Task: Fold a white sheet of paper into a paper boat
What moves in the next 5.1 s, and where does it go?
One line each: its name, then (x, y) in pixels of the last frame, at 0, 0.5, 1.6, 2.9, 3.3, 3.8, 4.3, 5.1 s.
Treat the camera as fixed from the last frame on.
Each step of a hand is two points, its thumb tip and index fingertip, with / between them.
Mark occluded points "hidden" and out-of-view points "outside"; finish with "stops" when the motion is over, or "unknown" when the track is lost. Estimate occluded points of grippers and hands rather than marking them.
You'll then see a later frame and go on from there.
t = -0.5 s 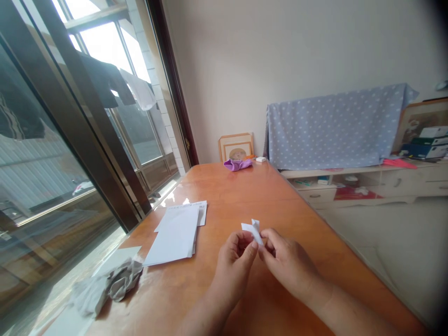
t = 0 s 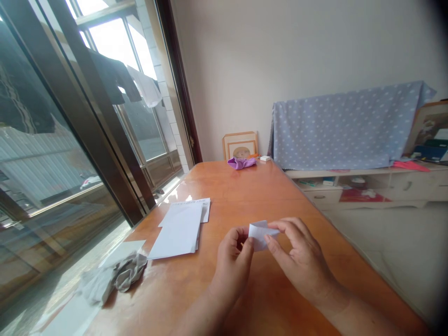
small folded white paper: (260, 234) (267, 244) (269, 258) (265, 248) (260, 253) (254, 245) (254, 240) (263, 265)
left hand: (254, 239)/(256, 236) (264, 249)/(268, 244) (258, 241)/(260, 248) (249, 233)/(253, 245) (252, 235)/(253, 248) (242, 229)/(244, 239) (249, 234)/(252, 241) (259, 260)/(264, 252)
right hand: (271, 239)/(270, 229) (270, 239)/(268, 246) (267, 238)/(264, 234) (270, 231)/(269, 245) (271, 230)/(266, 246) (266, 238)/(265, 252) (274, 227)/(275, 237) (273, 257)/(281, 264)

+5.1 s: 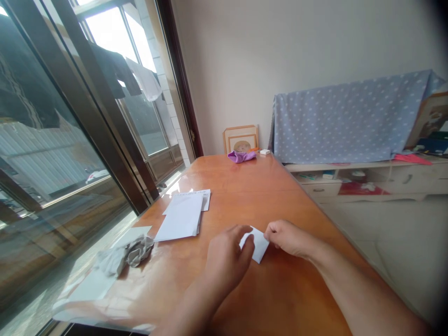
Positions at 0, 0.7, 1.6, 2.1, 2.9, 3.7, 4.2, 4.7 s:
small folded white paper: (255, 244) (252, 251) (252, 251) (252, 251) (254, 250) stops
left hand: (252, 238)/(256, 232) (234, 268)/(244, 265) (232, 267)/(244, 264) (229, 267)/(236, 269) (245, 255)/(247, 261) (245, 254)/(254, 246) (246, 258)/(261, 250) (245, 259)/(261, 250)

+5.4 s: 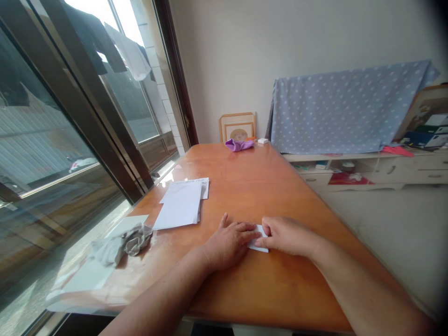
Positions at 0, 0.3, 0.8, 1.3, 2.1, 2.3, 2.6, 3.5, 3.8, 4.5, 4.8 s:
small folded white paper: (258, 238) (259, 238) (258, 238) (257, 238) (257, 238) (257, 238) (257, 239) (260, 243) (256, 246) stops
left hand: (247, 245)/(263, 238) (247, 245)/(263, 240) (247, 246)/(263, 241) (246, 245)/(262, 239) (246, 244)/(262, 238) (246, 244)/(262, 238) (247, 245)/(262, 237) (270, 266)/(265, 252) (240, 263)/(240, 263) (249, 249)/(249, 250) (254, 240)/(254, 236)
right hand: (259, 243)/(269, 238) (263, 246)/(269, 238) (264, 249)/(269, 239) (267, 250)/(271, 241) (267, 247)/(272, 242) (267, 245)/(271, 242) (266, 245)/(259, 228) (277, 262)/(261, 243) (272, 265)/(262, 244) stops

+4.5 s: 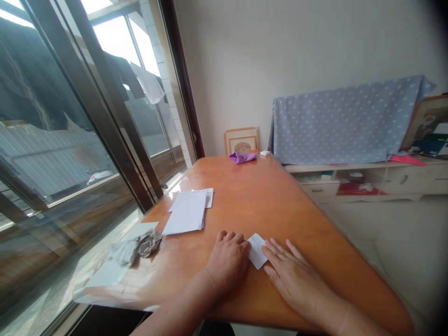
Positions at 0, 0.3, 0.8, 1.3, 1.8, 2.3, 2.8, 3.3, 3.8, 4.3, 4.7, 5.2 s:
small folded white paper: (257, 250) (258, 252) (257, 250) (257, 250) (257, 248) (257, 250) (257, 248) (256, 250) (259, 251) (257, 249) (255, 230) (256, 221)
left hand: (248, 253)/(249, 254) (253, 245)/(254, 242) (257, 258)/(252, 252) (262, 260)/(253, 251) (265, 263)/(255, 251) (267, 260)/(254, 251) (268, 263)/(254, 247) (262, 272)/(256, 248) (261, 274)/(250, 251) (261, 277)/(250, 252) (246, 228)/(245, 218) (250, 221)/(248, 220)
right hand: (270, 269)/(261, 249) (270, 269)/(262, 249) (270, 268)/(262, 248) (275, 269)/(262, 250) (275, 268)/(263, 249) (275, 268)/(262, 249) (274, 268)/(262, 249) (275, 269)/(261, 248) (276, 248)/(270, 236) unknown

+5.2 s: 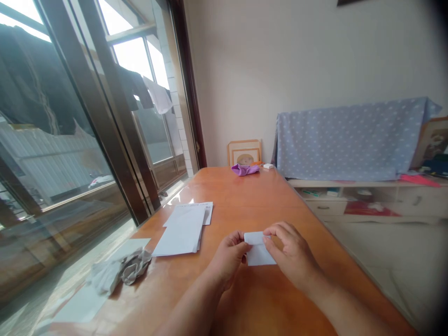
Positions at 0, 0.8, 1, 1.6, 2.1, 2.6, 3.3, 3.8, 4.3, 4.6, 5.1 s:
small folded white paper: (260, 248) (258, 252) (257, 251) (257, 255) (254, 248) (255, 258) (257, 250) (264, 265) (267, 268) (270, 260) (270, 246)
left hand: (252, 249)/(251, 246) (254, 246)/(255, 243) (249, 240)/(253, 242) (252, 238)/(253, 249) (248, 235)/(250, 246) (258, 247)/(256, 251) (250, 242)/(247, 245) (259, 250)/(257, 256) (260, 249)/(255, 261) (256, 246)/(250, 262) (266, 253)/(266, 269)
right hand: (268, 239)/(266, 237) (263, 245)/(261, 245) (262, 245)/(263, 252) (263, 242)/(261, 252) (267, 239)/(265, 249) (261, 251)/(261, 260) (267, 245)/(265, 254) (263, 247)/(264, 255) (263, 245)/(265, 255) (268, 238)/(270, 250) (275, 228)/(275, 239)

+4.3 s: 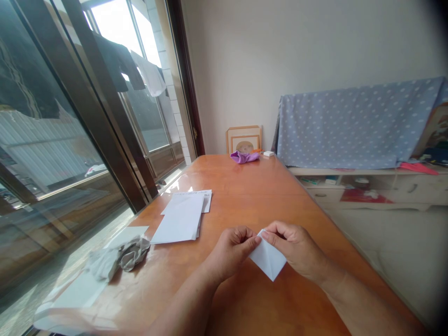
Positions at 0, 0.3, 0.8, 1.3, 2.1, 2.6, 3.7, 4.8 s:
small folded white paper: (268, 256) (272, 248) (271, 234) (267, 232) (264, 237) (249, 241) (246, 251) (250, 260)
left hand: (262, 237)/(255, 249) (257, 235)/(251, 250) (268, 241)/(267, 257) (263, 238)/(258, 255) (254, 237)/(253, 243) (246, 229)/(240, 225) (246, 238)/(245, 233) (251, 246)/(248, 235)
right hand: (265, 233)/(266, 243) (270, 227)/(271, 238) (277, 216)/(277, 227) (276, 217)/(276, 229) (279, 212)/(268, 221) (273, 239)/(263, 223) (264, 257)/(245, 237) (268, 265)/(257, 258)

